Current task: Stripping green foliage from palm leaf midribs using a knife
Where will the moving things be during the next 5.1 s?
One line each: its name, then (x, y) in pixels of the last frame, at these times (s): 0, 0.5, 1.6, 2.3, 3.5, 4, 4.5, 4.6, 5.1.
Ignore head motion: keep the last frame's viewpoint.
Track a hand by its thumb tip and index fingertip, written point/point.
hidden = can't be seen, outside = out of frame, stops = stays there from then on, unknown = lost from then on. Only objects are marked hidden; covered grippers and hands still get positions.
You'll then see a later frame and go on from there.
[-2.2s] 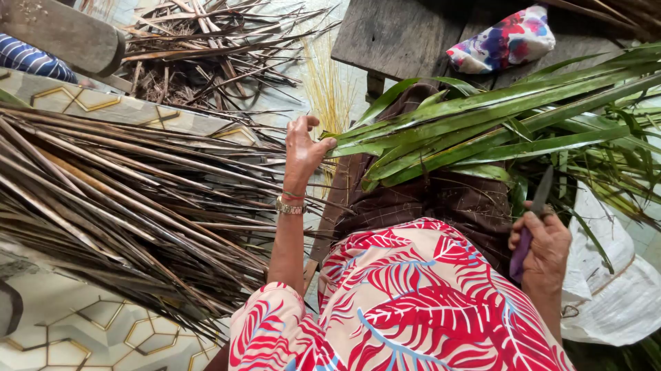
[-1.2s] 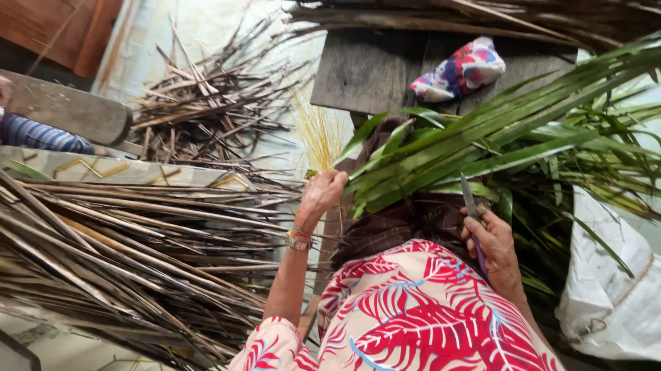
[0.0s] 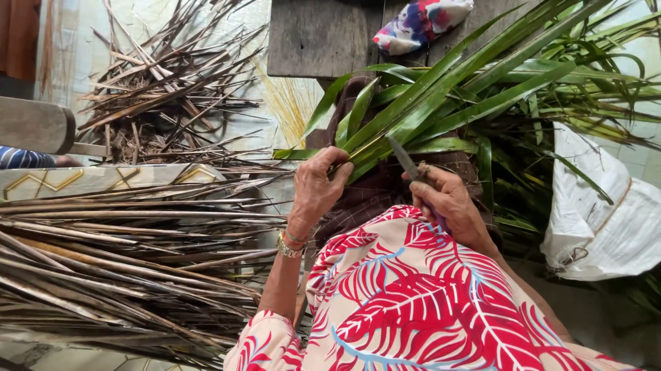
knife with purple handle: (417, 179) (462, 170) (631, 126) (651, 194) (482, 163) (446, 176) (470, 160) (473, 157) (503, 140)
single palm leaflet with thin midrib: (439, 108) (451, 150) (480, 177) (353, 121) (472, 144) (487, 133) (488, 129) (490, 129) (477, 144)
left hand: (352, 166)/(349, 161) (391, 202)/(391, 194) (384, 143)/(387, 153) (235, 105)/(242, 109) (421, 135)/(429, 149) (432, 163)/(436, 177) (423, 181)/(427, 195) (420, 184)/(425, 197) (391, 202)/(396, 217)
right hand: (414, 184)/(410, 180) (460, 136)/(460, 145) (618, 114)/(628, 107) outside (481, 163)/(478, 147) (447, 172)/(441, 155) (474, 149)/(462, 137) (479, 145)/(467, 133) (512, 124)/(498, 115)

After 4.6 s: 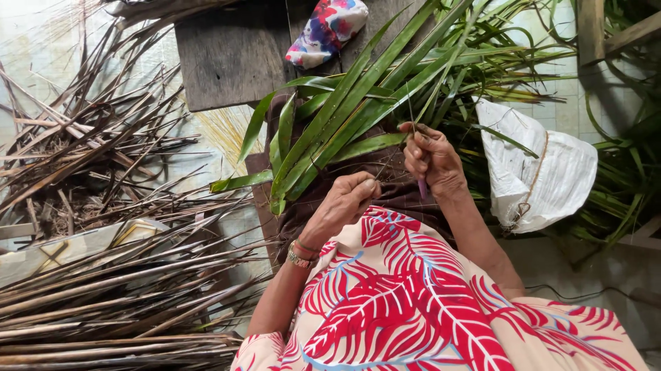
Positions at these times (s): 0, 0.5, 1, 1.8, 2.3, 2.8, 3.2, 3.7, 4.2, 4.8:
knife with purple handle: (415, 146) (439, 125) (463, 116) (449, 156) (428, 174) (413, 151) (414, 129) (398, 103) (438, 149) (396, 163)
bunch of green palm leaflets: (351, 108) (351, 108) (351, 108) (351, 108) (370, 101) (359, 102) (345, 107) (334, 107) (327, 110) (319, 118)
single palm leaflet with thin midrib: (423, 118) (415, 134) (403, 145) (363, 48) (384, 20) (365, 15) (347, 21) (331, 16) (334, 14) (424, 112)
left hand: (371, 182)/(378, 194) (346, 206)/(354, 219) (314, 212)/(323, 224) (319, 119)/(324, 122) (354, 85)/(348, 89) (344, 88)/(341, 90) (336, 93)/(334, 94) (324, 92)/(323, 95) (324, 104)/(321, 103) (386, 163)/(393, 156)
right hand: (418, 135)/(405, 125) (444, 109)/(431, 102) (472, 91)/(462, 86) (447, 153)/(446, 150) (422, 151)/(413, 156) (407, 112)/(409, 127) (407, 90)/(410, 106) (385, 79)/(395, 95) (430, 139)/(428, 140) (392, 164)/(387, 145)

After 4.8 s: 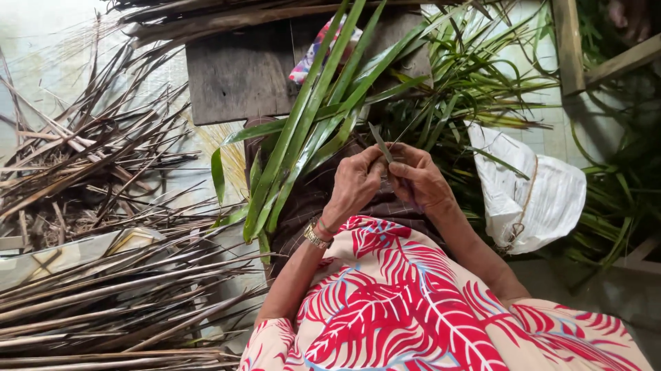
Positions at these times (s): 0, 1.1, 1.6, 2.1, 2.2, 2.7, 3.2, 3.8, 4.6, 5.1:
knife with purple handle: (393, 165) (440, 132) (465, 133) (528, 138) (498, 147) (422, 173) (398, 179) (410, 177) (387, 180) (378, 170)
single palm leaflet with thin midrib: (418, 115) (417, 140) (399, 149) (401, 168) (406, 163) (434, 148) (423, 152) (432, 149) (410, 147) (398, 150)
left hand: (384, 162)/(389, 156) (356, 198)/(360, 202) (302, 209)/(308, 218) (296, 189)/(298, 190) (327, 177)/(328, 173) (380, 161)/(381, 159) (393, 179)/(392, 175) (385, 189)/(386, 186) (378, 181)/(380, 180) (369, 171)/(372, 174)
right hand: (389, 166)/(383, 148) (445, 119)/(434, 110) (472, 109)/(462, 102) (541, 113)/(535, 112) (498, 130)/(495, 121) (418, 164)/(414, 149) (396, 177)/(392, 167) (408, 169)/(398, 165) (382, 174)/(379, 170) (373, 163)/(372, 162)

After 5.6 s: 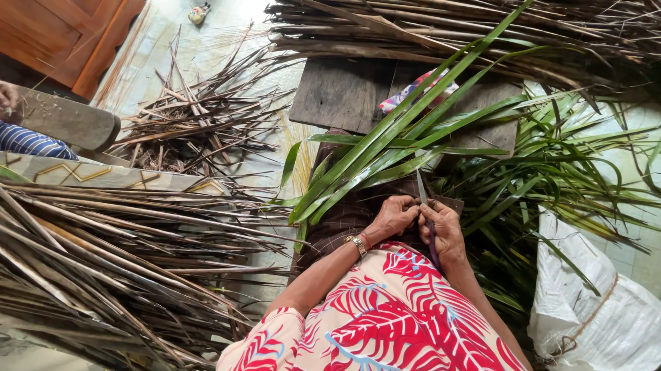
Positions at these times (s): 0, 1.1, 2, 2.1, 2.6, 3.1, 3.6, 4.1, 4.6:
knife with purple handle: (427, 213) (428, 213) (428, 212) (428, 213) (425, 196) (446, 174) (462, 177) (470, 186) (532, 189)
single palm leaflet with thin midrib: (454, 201) (454, 194) (454, 196) (455, 196) (450, 181) (453, 164) (461, 160) (456, 173) (472, 184)
left hand: (416, 210)/(419, 214) (417, 209)/(419, 213) (417, 208)/(419, 213) (417, 209)/(419, 213) (412, 195)/(420, 191) (401, 195)/(405, 195) (383, 207)/(385, 209) (387, 213)/(389, 214) (367, 217)/(366, 219)
right hand: (424, 204)/(423, 202) (425, 203)/(423, 201) (425, 202)/(423, 200) (424, 202)/(423, 200) (419, 188)/(416, 184) (444, 172)/(440, 167) (459, 167)/(451, 165) (469, 168)/(460, 168) (538, 169)/(523, 165)

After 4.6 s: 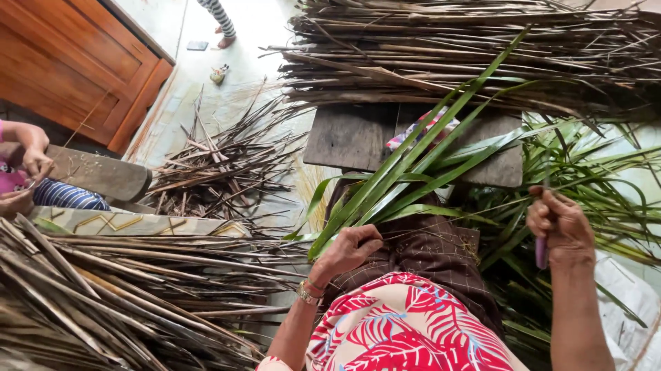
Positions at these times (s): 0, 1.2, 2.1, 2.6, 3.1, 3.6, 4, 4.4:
knife with purple handle: (544, 211) (456, 242) (492, 236) (527, 213) (528, 224) (439, 254) (446, 249) (484, 243)
single palm leaflet with thin midrib: (480, 209) (488, 218) (489, 217) (488, 213) (478, 218) (462, 235) (464, 234) (470, 233)
left hand: (378, 246)/(378, 248) (440, 238)/(442, 236) (415, 248)/(415, 246) (385, 248)/(388, 248) (388, 251)/(389, 246) (423, 253)/(424, 253) (419, 256)/(422, 256) (407, 258)/(410, 259)
right hand: (547, 190)/(532, 188) (457, 237)/(451, 230) (494, 222)/(481, 211) (535, 201)/(527, 196) (530, 206)/(521, 198) (434, 248)/(435, 248) (441, 240)/(440, 242) (478, 229)/(470, 232)

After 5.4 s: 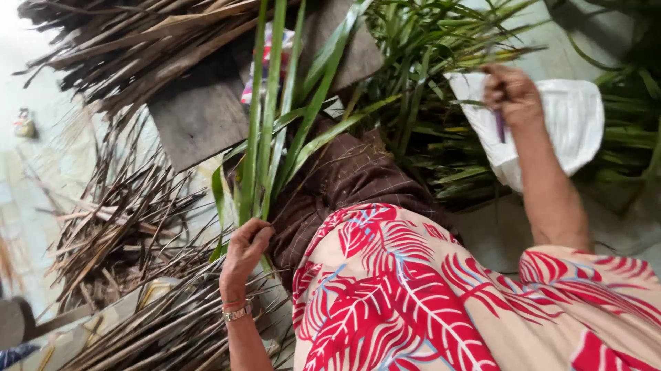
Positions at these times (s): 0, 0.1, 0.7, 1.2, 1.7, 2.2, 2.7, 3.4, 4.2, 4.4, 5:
knife with purple handle: (496, 91) (514, 85) (358, 179) (382, 164) (412, 147) (479, 121) (495, 109) (356, 176) (366, 143) (345, 174) (415, 80)
single palm leaflet with thin midrib: (336, 129) (332, 113) (364, 145) (376, 143) (384, 143) (397, 145) (231, 58) (376, 153) (350, 136) (345, 141) (363, 127)
left hand: (271, 231)/(275, 233) (269, 223)/(273, 224) (345, 183)/(343, 180) (338, 198)/(337, 198) (331, 209)/(328, 208) (302, 223)/(306, 218) (250, 205)/(250, 202) (331, 177)/(328, 171) (324, 183)/(326, 177) (324, 182)/(328, 181) (300, 203)/(311, 206)
right hand: (488, 67)/(482, 66) (503, 68)/(494, 69) (355, 179)/(349, 173) (378, 156)/(362, 153) (407, 128)/(390, 125) (481, 89)/(464, 83) (498, 76)/(488, 72) (353, 172)/(339, 157) (360, 135)/(349, 122) (342, 173)/(331, 163) (411, 67)/(403, 63)

